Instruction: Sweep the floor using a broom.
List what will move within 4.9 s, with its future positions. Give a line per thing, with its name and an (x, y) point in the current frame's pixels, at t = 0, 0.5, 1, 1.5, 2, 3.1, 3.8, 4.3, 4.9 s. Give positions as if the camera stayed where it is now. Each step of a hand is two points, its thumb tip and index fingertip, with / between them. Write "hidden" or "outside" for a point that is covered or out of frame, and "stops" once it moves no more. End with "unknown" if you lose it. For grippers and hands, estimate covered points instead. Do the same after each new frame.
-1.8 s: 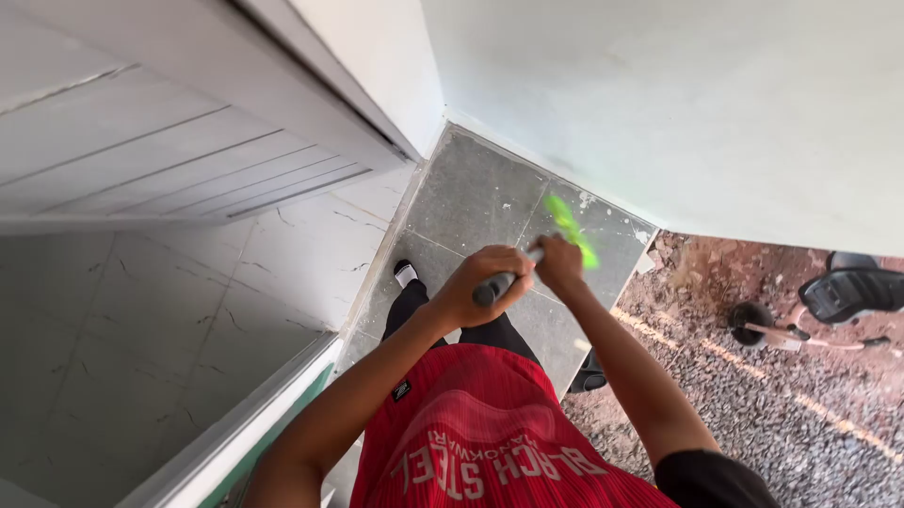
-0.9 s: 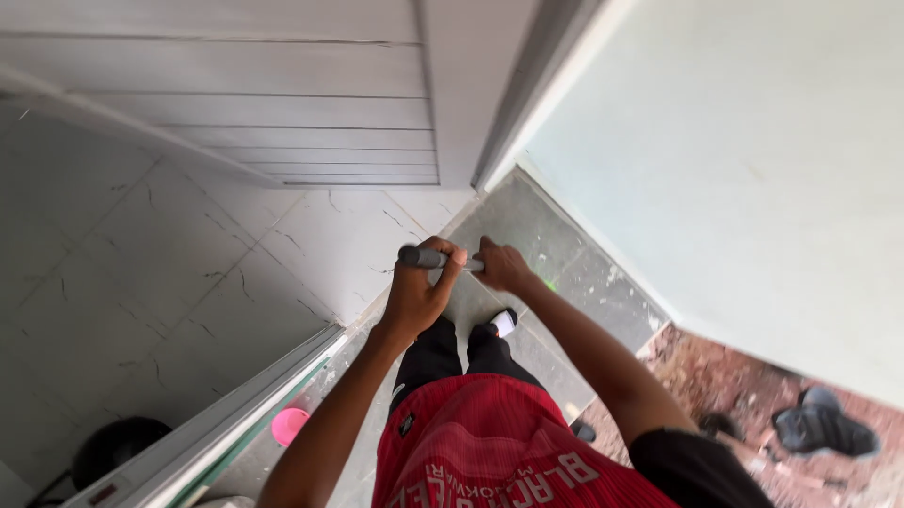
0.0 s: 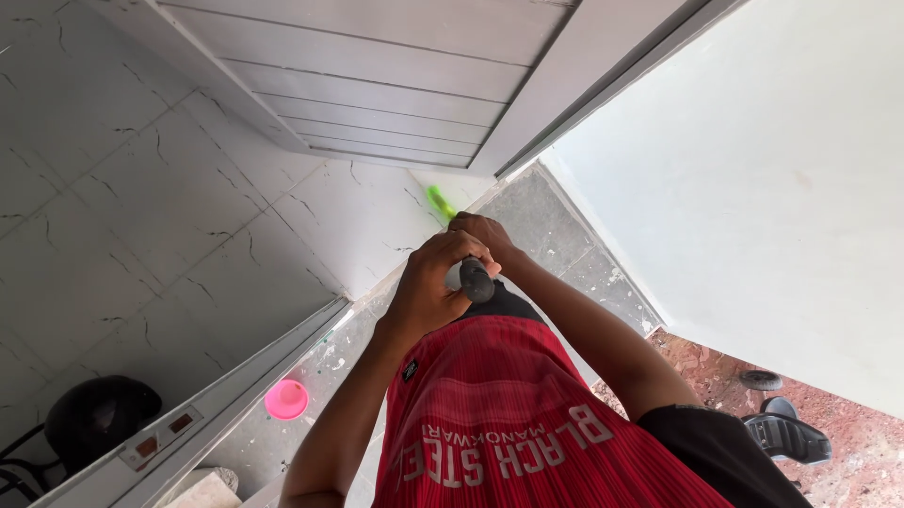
green broom with grey handle: (469, 268) (439, 253) (340, 171) (201, 107) (83, 101) outside outside outside outside
left hand: (495, 275)/(483, 263) (460, 255)/(449, 242) (306, 150)/(315, 147) (71, 49)/(118, 54) outside outside outside outside outside
right hand: (455, 241)/(456, 238) (409, 218)/(429, 224) (359, 184)/(358, 171) (245, 158)/(243, 147) (184, 154)/(188, 149) outside outside outside outside

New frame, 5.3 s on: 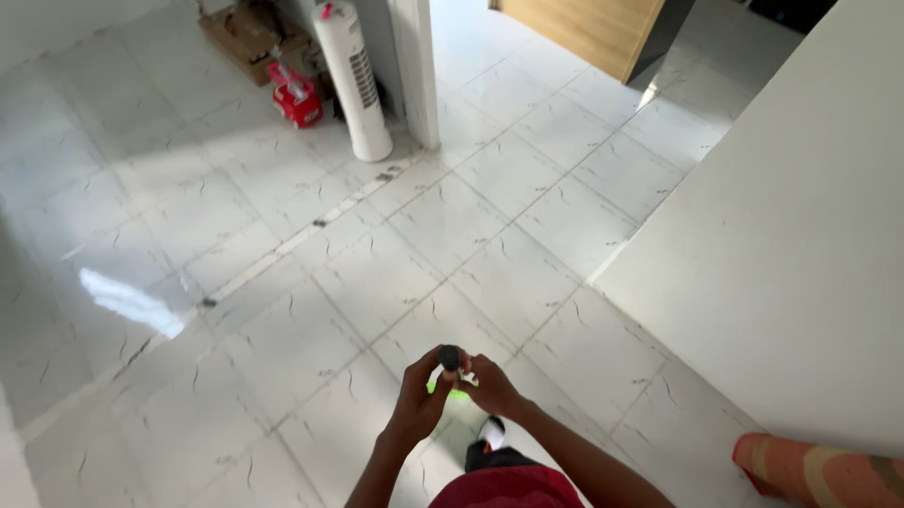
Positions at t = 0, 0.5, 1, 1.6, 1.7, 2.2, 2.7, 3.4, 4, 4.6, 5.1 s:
green broom with grey handle: (451, 370) (470, 256) (475, 155) (503, 82) (507, 68) (545, 38) (557, 2) outside outside outside outside
left hand: (457, 367)/(465, 364) (474, 226)/(481, 226) (470, 116)/(478, 120) (502, 40)/(509, 40) (509, 25)/(513, 28) outside outside outside outside outside outside
right hand: (453, 384)/(460, 366) (472, 289)/(474, 275) (477, 196)/(477, 184) (497, 118)/(498, 111) (501, 106)/(500, 101) (530, 77)/(534, 74) (549, 48)/(552, 42) (530, 20)/(533, 18) outside outside outside

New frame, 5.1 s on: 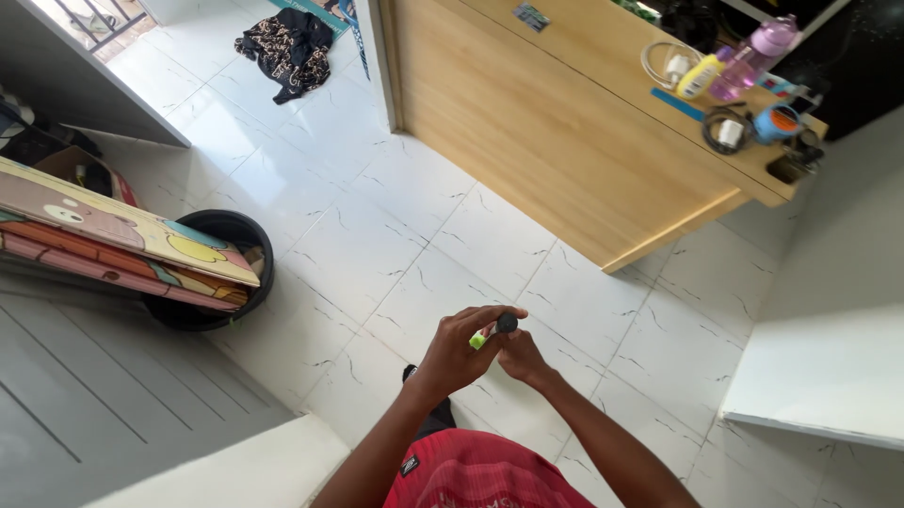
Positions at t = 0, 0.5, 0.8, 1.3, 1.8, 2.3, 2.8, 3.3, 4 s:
green broom with grey handle: (496, 329) (438, 272) (422, 251) (396, 171) (397, 131) (360, 83) (279, 52) (234, 24) outside
left hand: (506, 336)/(521, 311) (438, 259)/(431, 238) (419, 232)/(409, 218) (395, 132)/(388, 120) (393, 68)/(392, 52) (347, 11)/outside outside outside outside
right hand: (494, 338)/(487, 331) (439, 288)/(435, 279) (409, 279)/(406, 265) (385, 209)/(374, 205) (400, 190)/(389, 179) (369, 139)/(363, 137) (296, 104)/(304, 102) (227, 56)/(237, 63) outside/(182, 0)

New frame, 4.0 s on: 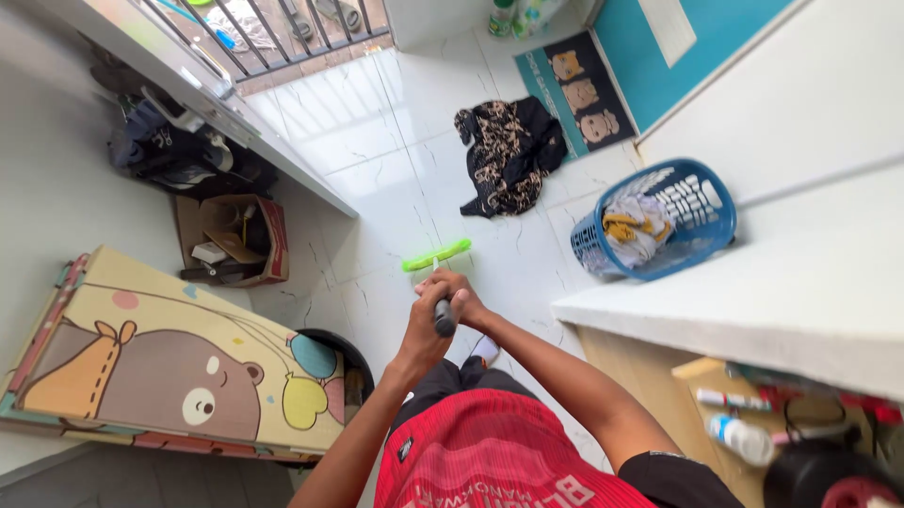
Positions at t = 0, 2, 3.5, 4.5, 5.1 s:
green broom with grey handle: (441, 294) hidden (431, 89) outside outside
black patterned cloth: (508, 152) (507, 163) (421, 63) (435, 42) (466, 76)
right hand: (421, 293)/(428, 290) (508, 183)/(512, 181) outside outside outside

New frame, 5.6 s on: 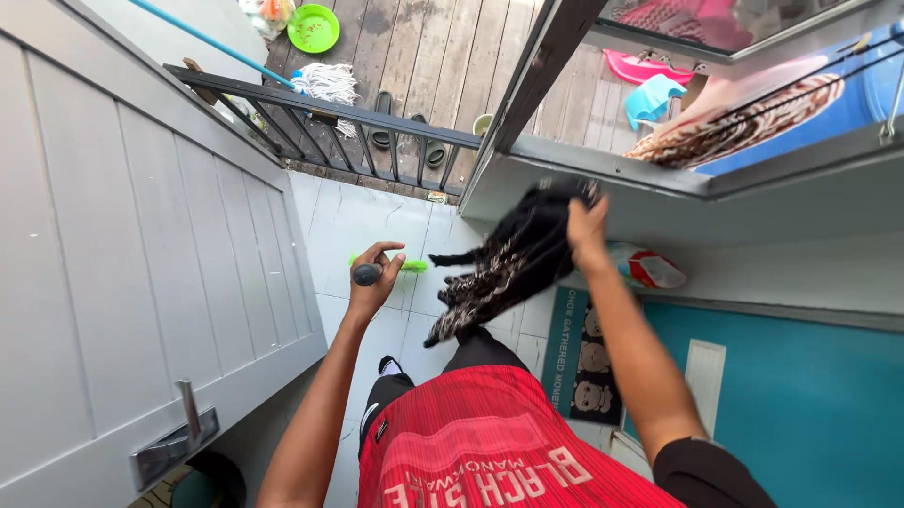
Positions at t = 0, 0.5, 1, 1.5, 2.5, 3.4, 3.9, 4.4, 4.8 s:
green broom with grey handle: (376, 270) (430, 256) (434, 301) (474, 427) outside (460, 479) (417, 347) (410, 354) (413, 306)
black patterned cloth: (520, 254) (516, 174) (507, 195) stops
left hand: (402, 258)/(401, 248) (459, 247)/(458, 242) (459, 286)/(464, 290) (519, 474)/(510, 461) outside outside (439, 496)/(424, 464) (391, 409)/(388, 405) (432, 407)/(428, 397)
right hand: (574, 201)/(595, 190) (533, 184)/(546, 146) (460, 278)/(460, 285) (481, 388)/(475, 395) (464, 461)/(464, 464) (465, 439)/(464, 442) (409, 305)/(410, 313) (416, 325)/(419, 328) (408, 265)/(408, 272)

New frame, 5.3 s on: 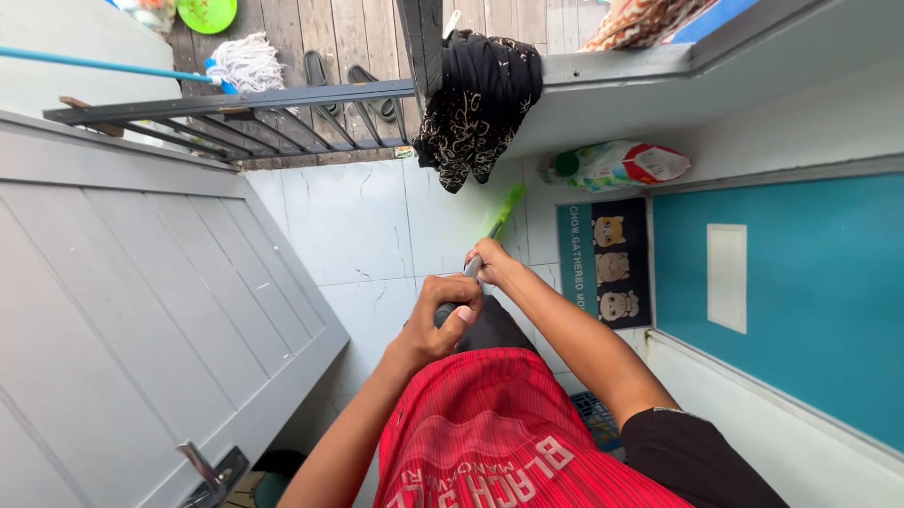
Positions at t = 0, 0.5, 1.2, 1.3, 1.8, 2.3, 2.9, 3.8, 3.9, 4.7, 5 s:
green broom with grey handle: (475, 264) (427, 257) (366, 260) (370, 257) (326, 238) (311, 240) (267, 256) (217, 240) (220, 245) (244, 242) (273, 330)
left hand: (470, 314)/(465, 314) (391, 284)/(405, 299) (294, 286)/(304, 297) (327, 301)/(336, 300) (300, 327)/(292, 319) (289, 325)/(278, 325) (222, 273)/(241, 266) (100, 265)/(134, 284) (90, 267)/(127, 287) (177, 302)/(199, 299) (182, 421)/(219, 415)
right hand: (471, 250)/(473, 246) (434, 244)/(431, 246) (391, 251)/(391, 248) (389, 247)/(392, 245) (357, 219)/(361, 227) (337, 214)/(339, 221) (300, 251)/(301, 260) (269, 246)/(272, 245) (276, 253)/(279, 253) (273, 219)/(277, 217) (308, 291)/(310, 287)

